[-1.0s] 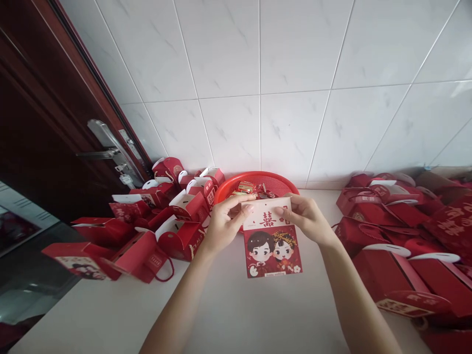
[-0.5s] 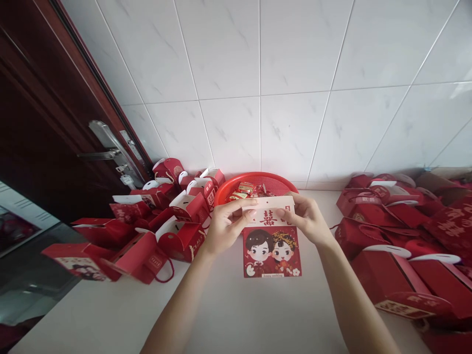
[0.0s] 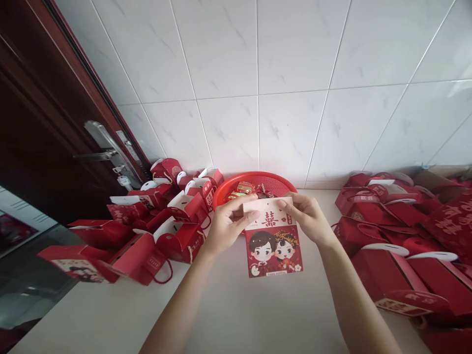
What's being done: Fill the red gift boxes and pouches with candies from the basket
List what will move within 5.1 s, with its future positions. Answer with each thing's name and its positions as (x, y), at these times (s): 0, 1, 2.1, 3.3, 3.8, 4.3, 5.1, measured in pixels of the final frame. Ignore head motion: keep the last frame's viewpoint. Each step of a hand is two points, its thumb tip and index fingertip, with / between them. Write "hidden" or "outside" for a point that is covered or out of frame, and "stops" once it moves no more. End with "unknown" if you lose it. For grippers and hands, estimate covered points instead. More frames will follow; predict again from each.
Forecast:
red and white gift box with cartoon wedding couple: (272, 237) (267, 240) (265, 247) hidden hidden (253, 272) (282, 266)
left hand: (260, 212)/(258, 201) (254, 205)/(249, 219) (254, 206)/(250, 220) unknown
right hand: (278, 204)/(287, 214) (285, 200)/(286, 217) (285, 215)/(288, 222) (276, 260)/(268, 256) (276, 253)/(273, 259) (281, 249)/(274, 253) (305, 236)/(307, 249)

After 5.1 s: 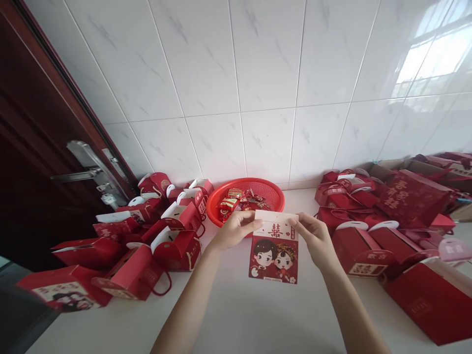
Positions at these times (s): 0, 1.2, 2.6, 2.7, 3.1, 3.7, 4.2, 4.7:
red and white gift box with cartoon wedding couple: (274, 247) (272, 240) (271, 245) (271, 245) (274, 249) (274, 249) (275, 249) (275, 261)
left hand: (268, 223)/(267, 228) (270, 231)/(269, 222) (271, 238)/(271, 226) (270, 239)/(270, 228) (268, 232)/(266, 230) (264, 237)/(265, 239) (263, 239)/(266, 242) (270, 241)/(276, 229)
right hand: (289, 219)/(292, 232) (284, 226)/(282, 227) (284, 222)/(281, 225) (282, 224)/(281, 226) (279, 230)/(279, 235) (278, 240)/(276, 237) (279, 239)/(280, 240) (280, 245)/(284, 236)

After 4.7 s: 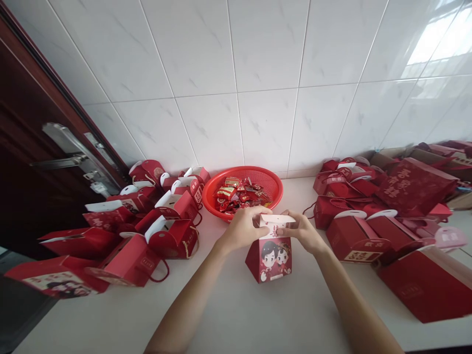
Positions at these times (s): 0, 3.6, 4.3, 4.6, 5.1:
small red gift box with beige rope handle: (173, 238) (195, 241) (262, 251) (256, 249) (260, 251)
left hand: (267, 230)/(273, 218) (189, 248)/(202, 237) (244, 255)/(247, 266) (241, 236)/(246, 240) (253, 247)/(253, 229)

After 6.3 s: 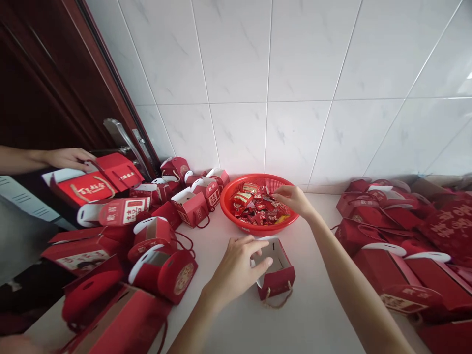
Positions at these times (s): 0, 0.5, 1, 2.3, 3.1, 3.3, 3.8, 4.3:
handful of red and silver wrapped candies: hidden hidden hidden (282, 195) (293, 193) (287, 195) (290, 190) (297, 192)
left hand: (270, 259)/(273, 246) (249, 197)/(250, 195) unknown
right hand: (273, 195)/(272, 198) (280, 192)/(277, 195) (284, 192)/(282, 196) (281, 192)/(292, 196) (292, 183)/(289, 186) (288, 187)/(284, 188) (295, 182)/(296, 184) (302, 182)/(303, 186)

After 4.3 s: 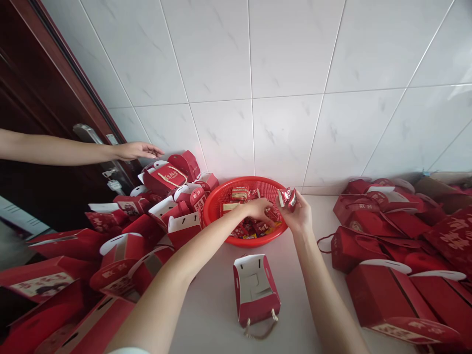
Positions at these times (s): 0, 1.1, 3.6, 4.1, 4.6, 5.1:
handful of red and silver wrapped candies: (287, 199) (285, 200) (277, 201) stops
left hand: (271, 223)/(270, 216) (259, 207)/(255, 208) unknown
right hand: (292, 188)/(294, 191) (288, 189)/(292, 190) (278, 192)/(282, 192) stops

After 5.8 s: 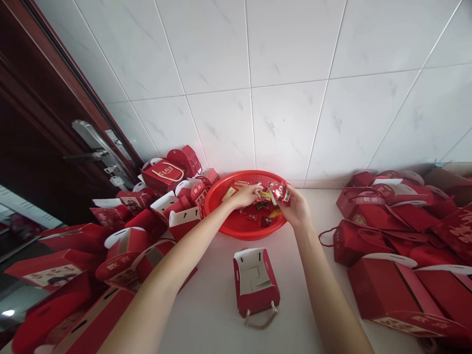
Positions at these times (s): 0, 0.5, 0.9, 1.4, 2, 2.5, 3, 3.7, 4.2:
left hand: (257, 197)/(265, 191) (258, 212)/(265, 204) (249, 209)/(255, 211) (255, 197)/(254, 193) (240, 206)/(228, 205) (248, 195)/(249, 191) (244, 193)/(241, 192) (253, 196)/(251, 193) (253, 185)/(250, 179)

